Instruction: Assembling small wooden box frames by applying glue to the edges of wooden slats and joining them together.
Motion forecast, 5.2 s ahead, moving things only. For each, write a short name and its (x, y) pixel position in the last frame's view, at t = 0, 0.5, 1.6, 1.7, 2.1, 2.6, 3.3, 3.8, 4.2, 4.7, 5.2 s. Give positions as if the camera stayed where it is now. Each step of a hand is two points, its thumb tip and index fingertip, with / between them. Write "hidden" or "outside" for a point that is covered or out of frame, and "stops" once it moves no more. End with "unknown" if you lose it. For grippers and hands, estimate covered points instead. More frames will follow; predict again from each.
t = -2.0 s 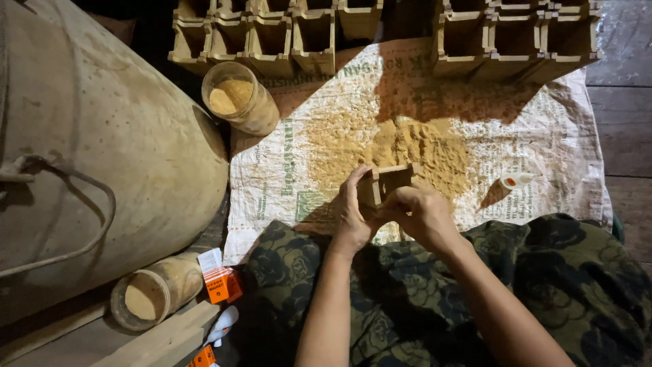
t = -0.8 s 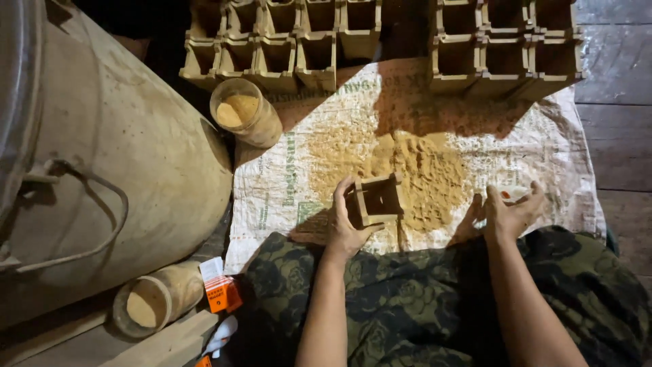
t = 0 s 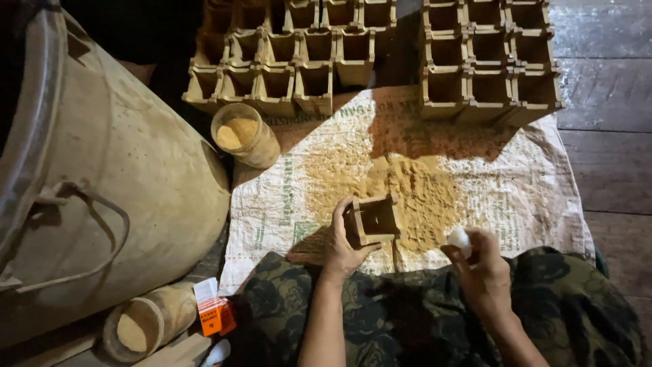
small white glue bottle: (459, 240) (431, 249) (427, 254) (427, 255) (425, 254) (424, 255) (430, 254) (440, 232) (434, 226) stops
wooden box frame: (372, 221) (375, 219) (375, 218) (375, 219) (376, 218) (376, 218) (375, 218) (384, 227) stops
left hand: (383, 244)/(351, 197) (383, 243)/(352, 197) (385, 243)/(352, 196) (386, 244)/(351, 196) (387, 244)/(351, 196) (386, 243)/(351, 194) (387, 244)/(352, 194) (392, 255)/(364, 201) (391, 252)/(366, 201) stops
right hand: (447, 251)/(466, 234) (425, 253)/(435, 242) (421, 255)/(428, 247) (421, 255)/(428, 247) (421, 253)/(426, 247) (424, 256)/(426, 251) (430, 255)/(431, 248) (436, 231)/(441, 228) (435, 225)/(435, 222) stops

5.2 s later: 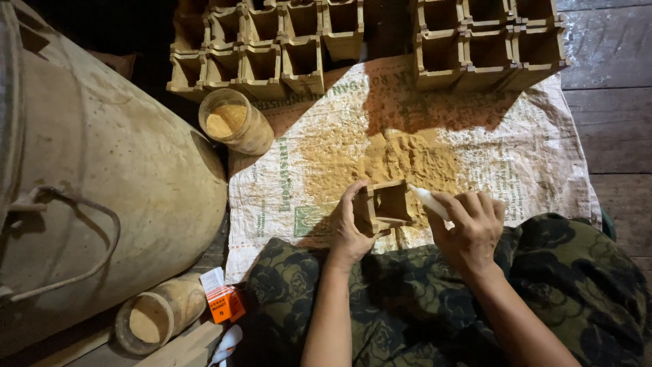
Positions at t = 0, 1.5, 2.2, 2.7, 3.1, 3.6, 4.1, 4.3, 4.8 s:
small white glue bottle: (431, 203) (405, 204) (398, 231) (397, 232) (394, 234) (424, 227) (476, 199) (465, 195) (474, 187)
wooden box frame: (384, 206) (385, 207) (378, 200) (377, 199) (378, 198) (375, 201) (387, 144) stops
left hand: (393, 228)/(364, 180) (380, 220)/(368, 185) (386, 223)/(355, 178) (381, 217)/(354, 176) (383, 223)/(353, 177) (383, 219)/(353, 181) (396, 170)/(355, 133) (398, 169)/(358, 129) (396, 173)/(362, 130)
right hand: (435, 200)/(434, 197) (417, 207)/(410, 200) (403, 230)/(401, 225) (404, 231)/(400, 228) (405, 235)/(397, 230) (423, 228)/(431, 221) (471, 205)/(479, 196) (465, 203)/(470, 196) (418, 196)/(422, 166)

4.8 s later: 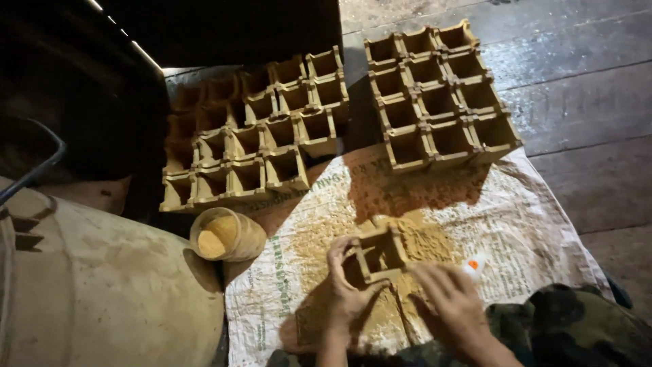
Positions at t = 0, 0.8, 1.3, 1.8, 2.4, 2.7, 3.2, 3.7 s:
wooden box frame: (377, 256) (368, 156) stops
wooden box frame: (317, 131) (317, 131) (317, 131) (317, 131) (335, 116) (311, 118) (281, 217) (281, 225)
wooden box frame: (330, 94) (330, 94) (330, 94) (328, 91) (338, 75) (354, 138) (321, 210) (317, 217)
left hand: (389, 278)/(348, 239) (333, 248)/(308, 224) (332, 245)/(317, 226) (322, 241)/(314, 228) (333, 240)/(326, 228) (362, 262)/(364, 248) (361, 258)/(360, 242) (357, 255)/(355, 237)
right hand: (416, 292)/(413, 264) (372, 203)/(375, 168) (380, 192)/(371, 158) (323, 104)/(332, 91) (339, 93)/(331, 95) (332, 133)/(334, 143) (291, 197)/(290, 207) (340, 95)/(330, 79)

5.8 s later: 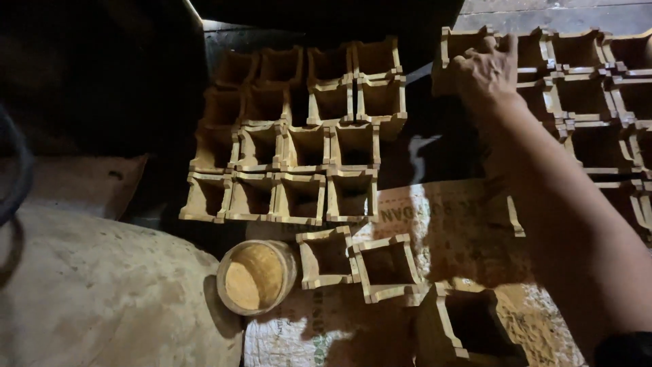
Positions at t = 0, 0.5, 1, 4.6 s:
wooden box frame: (464, 53) (458, 73) stops
wooden box frame: hidden hidden (435, 345) outside
right hand: (463, 77)/(457, 66) (501, 116)/(489, 97) outside outside

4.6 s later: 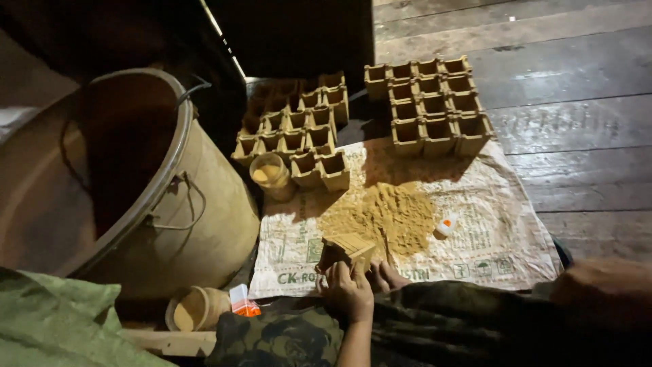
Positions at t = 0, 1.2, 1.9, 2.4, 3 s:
wooden box frame: (347, 254) (360, 251) (392, 228) (377, 208) (353, 218)
left hand: (359, 259)/(353, 276) (381, 250)/(373, 269) (405, 236)/(398, 255) (380, 215)/(373, 219) (350, 223)/(351, 240)
right hand: (601, 245)/(595, 243) (415, 267)/(421, 270) (456, 335)/(425, 317) (457, 352)/(457, 351) (440, 275)/(439, 269)

